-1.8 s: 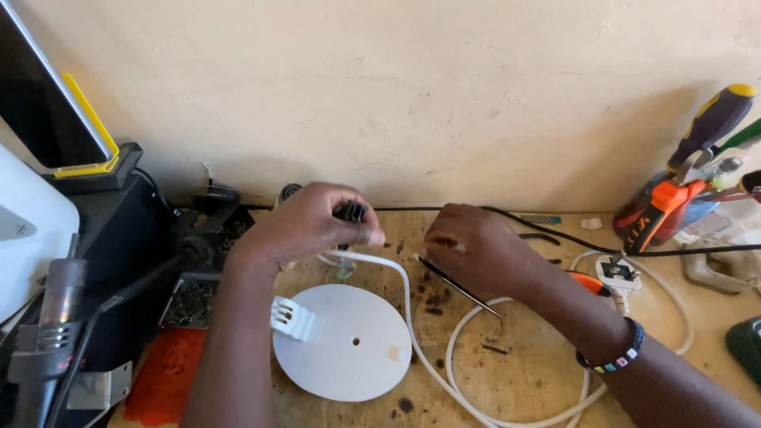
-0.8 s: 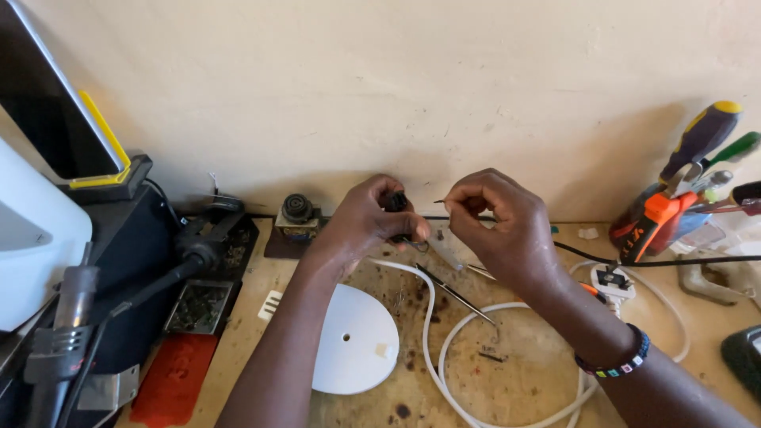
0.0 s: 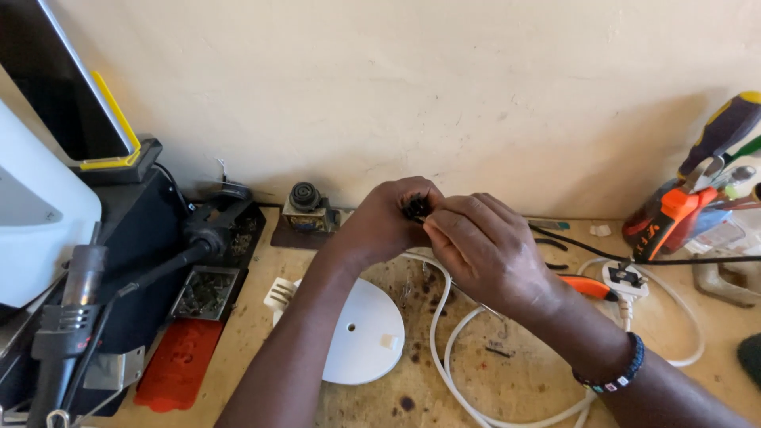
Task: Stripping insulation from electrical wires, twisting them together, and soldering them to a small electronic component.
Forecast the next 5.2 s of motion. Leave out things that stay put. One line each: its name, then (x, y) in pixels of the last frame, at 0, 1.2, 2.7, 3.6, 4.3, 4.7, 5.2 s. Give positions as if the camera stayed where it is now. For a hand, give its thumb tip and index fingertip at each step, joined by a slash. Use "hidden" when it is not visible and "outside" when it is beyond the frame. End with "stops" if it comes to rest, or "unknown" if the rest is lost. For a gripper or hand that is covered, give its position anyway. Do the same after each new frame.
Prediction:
black plastic switch component: (415, 207) (425, 212) hidden (481, 270) stops
small metal contact strip: hidden hidden (470, 175) (452, 187) (444, 179) (433, 168) (432, 177)
orange-handled needle-nose pliers: (577, 284) (577, 284) (577, 284) (577, 284) (558, 268) (478, 196) (447, 192)
left hand: (449, 240)/(443, 218) (435, 217)/(451, 219) (450, 266)/(455, 231) (444, 195)/(443, 184) (439, 182)/(443, 182) (423, 170)/(432, 176) (434, 175)/(441, 188)
right hand: (426, 220)/(428, 224) (439, 222)/(436, 231) (481, 181)/(478, 174) (557, 216)/(555, 209) (541, 248)/(536, 228) (485, 211)/(491, 159) (504, 204)/(464, 171)

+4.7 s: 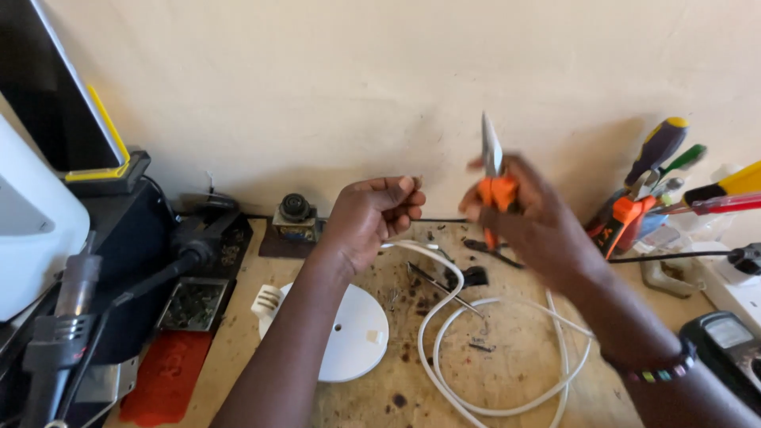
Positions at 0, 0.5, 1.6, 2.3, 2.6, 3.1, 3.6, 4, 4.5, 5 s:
small metal contact strip: (419, 180) (418, 188) (414, 195) (420, 188) (422, 191) (431, 199) (436, 203) (440, 201) (441, 206) (447, 209)
orange-handled needle-nose pliers: (495, 188) (452, 196) (457, 205) (463, 201) (463, 201) (470, 200) (467, 197) (474, 195) (477, 200) (480, 204)
left hand: (410, 181)/(418, 187) (420, 186)/(426, 198) (420, 197)/(418, 205) (419, 190)/(425, 196) (421, 196)/(427, 200) (429, 203)/(433, 207) (433, 203)/(438, 207) (440, 202)/(442, 203) (442, 207)/(445, 207) (447, 209)/(450, 211)
right hand: (468, 217)/(472, 171) (483, 212)/(447, 182) (457, 215)/(445, 198) (464, 216)/(452, 198) (464, 215)/(450, 198) (477, 206)/(454, 179) (474, 201)/(461, 188) (470, 199)/(470, 194) (469, 201)/(473, 190) (465, 206)/(476, 202)

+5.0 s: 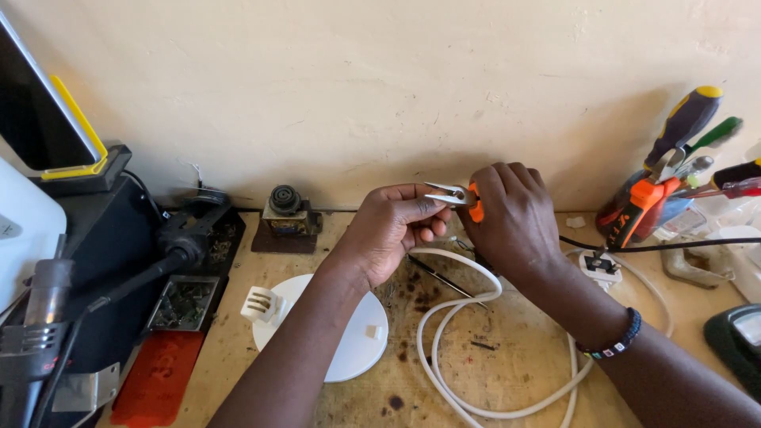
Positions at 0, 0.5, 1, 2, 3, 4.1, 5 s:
small metal contact strip: (445, 200) (445, 202) (443, 201) (440, 182) (442, 175) (432, 179) (432, 181)
left hand: (445, 200)/(449, 202) (444, 202)/(448, 204) (442, 202)/(445, 209) (441, 187)/(443, 189) (438, 184)/(439, 180) (429, 181)/(431, 192) (430, 182)/(434, 194)
right hand: (466, 195)/(478, 191) (465, 188)/(480, 191) (470, 185)/(479, 185) (473, 204)/(481, 196) (459, 208)/(466, 200) (465, 198)/(482, 192) (470, 203)/(480, 196)

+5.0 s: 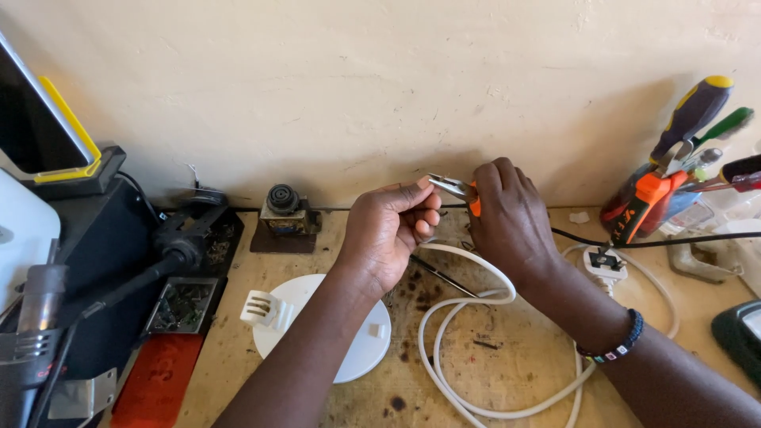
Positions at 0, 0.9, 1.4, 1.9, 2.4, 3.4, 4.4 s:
left hand: (430, 179)/(434, 192) (428, 183)/(435, 192) (428, 185)/(436, 196) (430, 182)/(435, 192) (418, 172)/(423, 165) (421, 176)/(421, 170) (425, 177)/(427, 176)
right hand: (471, 200)/(481, 193) (463, 199)/(477, 198) (462, 202)/(478, 201) (463, 200)/(473, 185) (472, 215)/(480, 194) (454, 214)/(468, 198) (463, 214)/(469, 202)

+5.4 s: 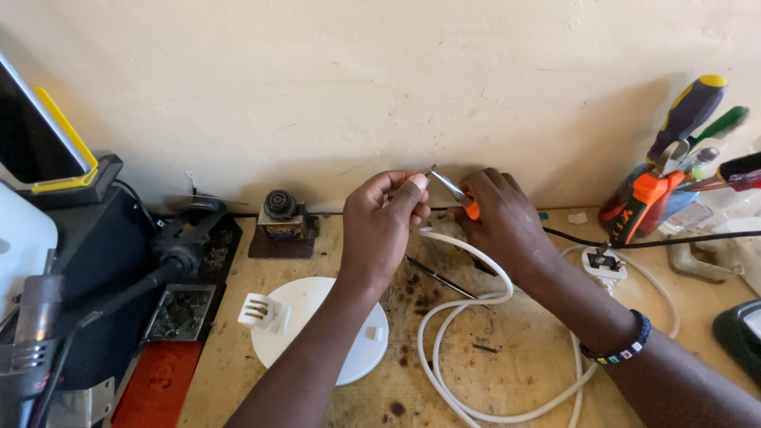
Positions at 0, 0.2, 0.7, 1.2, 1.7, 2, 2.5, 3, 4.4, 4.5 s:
black plastic switch component: hidden hidden hidden (491, 258) (491, 258) (491, 258) (491, 258) (469, 214) (443, 192) (444, 193)
small metal contact strip: (430, 170) (431, 174) (426, 199) (425, 191) (425, 181) (444, 210) (473, 197) (490, 178) (467, 189) (461, 210)
orange-handled needle-nose pliers: (466, 203) (464, 205) (461, 212) (483, 192) (516, 225) (516, 228) (515, 236) stops
left hand: (416, 181)/(424, 177) (423, 183)/(429, 183) (428, 202)/(430, 207) (421, 192)/(425, 200) (417, 185)/(429, 190) (435, 213)/(445, 215) (478, 262)/(452, 236) (471, 237)/(467, 223) (440, 202)/(451, 192) (442, 200)/(456, 194)
right hand: (453, 214)/(465, 193) (451, 216)/(462, 194) (453, 214)/(457, 200) (471, 205)/(477, 179) (493, 233)/(512, 226) (452, 221)/(446, 190) (483, 192)/(474, 188) (499, 180)/(490, 172) (480, 197)/(472, 183) (481, 197)/(473, 194)

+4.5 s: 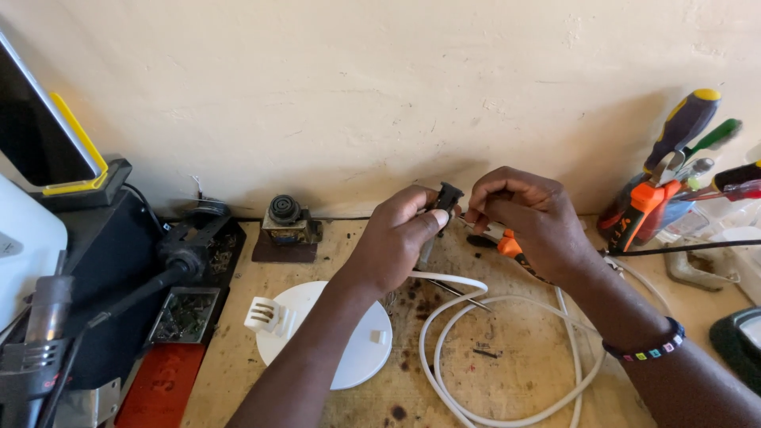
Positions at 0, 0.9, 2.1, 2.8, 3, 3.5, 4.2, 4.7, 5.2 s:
left hand: (443, 207)/(456, 200) (457, 222)/(448, 188) (445, 209)/(443, 197) stops
right hand: (481, 204)/(473, 201) (463, 215)/(466, 191) (464, 194)/(460, 193) (463, 200)/(463, 195) (462, 199)/(461, 196) (460, 200)/(459, 200) (460, 201)/(457, 202) (464, 194)/(462, 201) (464, 201)/(462, 201)

